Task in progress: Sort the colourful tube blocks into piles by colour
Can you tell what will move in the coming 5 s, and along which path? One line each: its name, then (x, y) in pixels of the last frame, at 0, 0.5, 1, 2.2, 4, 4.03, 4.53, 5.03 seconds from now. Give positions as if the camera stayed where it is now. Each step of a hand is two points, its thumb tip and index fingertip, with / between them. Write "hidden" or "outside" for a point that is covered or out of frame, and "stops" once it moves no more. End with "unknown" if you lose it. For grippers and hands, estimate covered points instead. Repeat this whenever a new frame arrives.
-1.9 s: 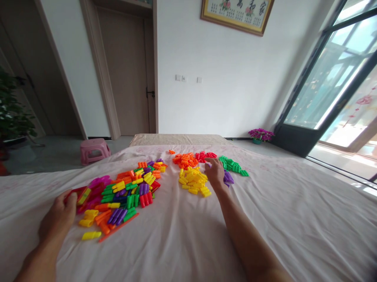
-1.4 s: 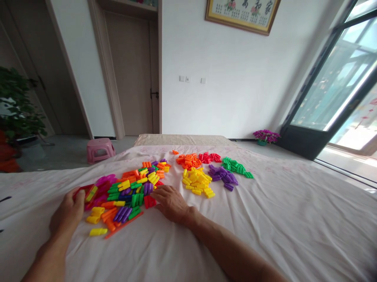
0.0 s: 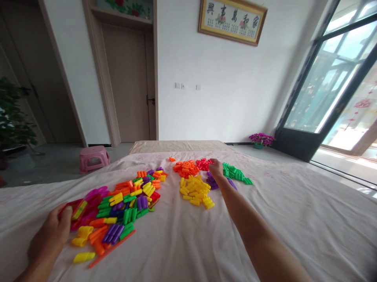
yellow tube block: hidden hidden hidden hidden (169, 202) (173, 199) (202, 188) hidden
red and yellow square tile stack: (75, 210) (75, 208) (75, 208) (62, 223) (62, 223) (62, 223) (70, 222) (71, 221)
left hand: (70, 206)/(66, 206) (70, 203)/(66, 205) (70, 204)/(66, 204) (113, 206)/(113, 195) (60, 211)/(61, 205) (58, 212)/(61, 206) (70, 210)/(73, 209) (72, 208)/(71, 204)
right hand: (211, 165)/(209, 159) (171, 183)/(167, 182) (157, 200)/(158, 193) (167, 206)/(164, 196) (172, 206)/(170, 202) (174, 202)/(172, 198) (200, 184)/(198, 180) (162, 198)/(165, 191)

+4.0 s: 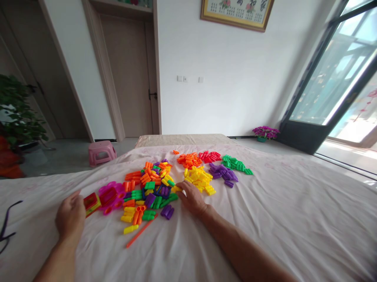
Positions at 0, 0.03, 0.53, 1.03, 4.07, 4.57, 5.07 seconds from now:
yellow tube block: (176, 189) (178, 186) (205, 177) hidden hidden hidden hidden
left hand: (82, 195)/(82, 190) (81, 196)/(82, 192) (90, 195)/(92, 194) (92, 193)/(90, 190) (92, 193)/(94, 194) stops
right hand: (178, 192)/(176, 189) (180, 189)/(178, 186) (203, 174)/(201, 170) (168, 186)/(171, 180) (184, 176)/(181, 166) (166, 199)/(165, 185) (170, 192)/(163, 178)

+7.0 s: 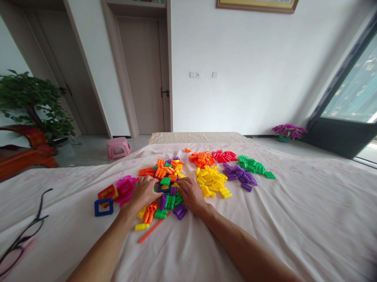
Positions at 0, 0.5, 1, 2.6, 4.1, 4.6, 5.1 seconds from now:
blue square magnetic tile: (164, 187) (165, 188) (166, 189) (156, 179) (104, 227) stops
dark red magnetic tile: hidden hidden hidden (160, 169) (119, 223) stops
teal magnetic tile: hidden hidden hidden (150, 193) (85, 237) stops

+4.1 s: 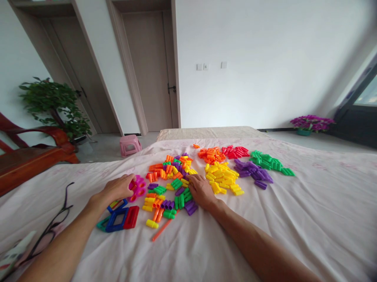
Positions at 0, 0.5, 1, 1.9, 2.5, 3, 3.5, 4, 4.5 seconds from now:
lime green triangle tile: hidden hidden hidden hidden (129, 190) (125, 198) stops
orange stick: (163, 228) (163, 228) (163, 228) (163, 228) (163, 228) (163, 228) (163, 228) (175, 214) (146, 224)
left hand: (130, 192)/(134, 184) (146, 175)/(146, 172) (176, 168)/(175, 168) (179, 165)/(177, 166) (129, 191)/(127, 189) (166, 218)/(167, 198) (173, 188)/(172, 175) (178, 217)/(178, 204) (140, 223)/(148, 215)

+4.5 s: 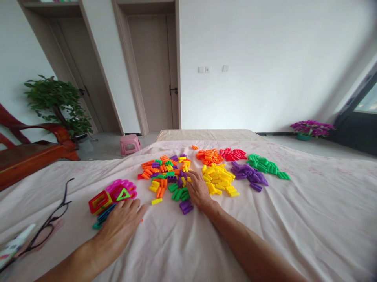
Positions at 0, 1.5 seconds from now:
orange stick: (141, 221) (122, 231)
left hand: (136, 220)/(144, 212) (107, 169)/(109, 166)

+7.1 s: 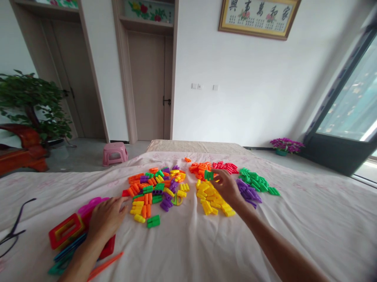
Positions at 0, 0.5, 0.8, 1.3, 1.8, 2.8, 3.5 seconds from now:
green tube block: (209, 175) (263, 181) hidden hidden hidden hidden hidden
yellow tube block: (181, 193) (181, 193) (181, 193) (181, 193) (201, 183) hidden hidden
yellow tube block: (184, 187) (184, 187) (184, 187) (184, 187) (184, 187) (183, 188) (208, 179)
right hand: (213, 180)/(211, 172) (264, 184)/(265, 178) (218, 183)/(213, 179) (181, 196)/(182, 195) (206, 187)/(203, 189) (189, 196)/(182, 189) (208, 184)/(206, 175)

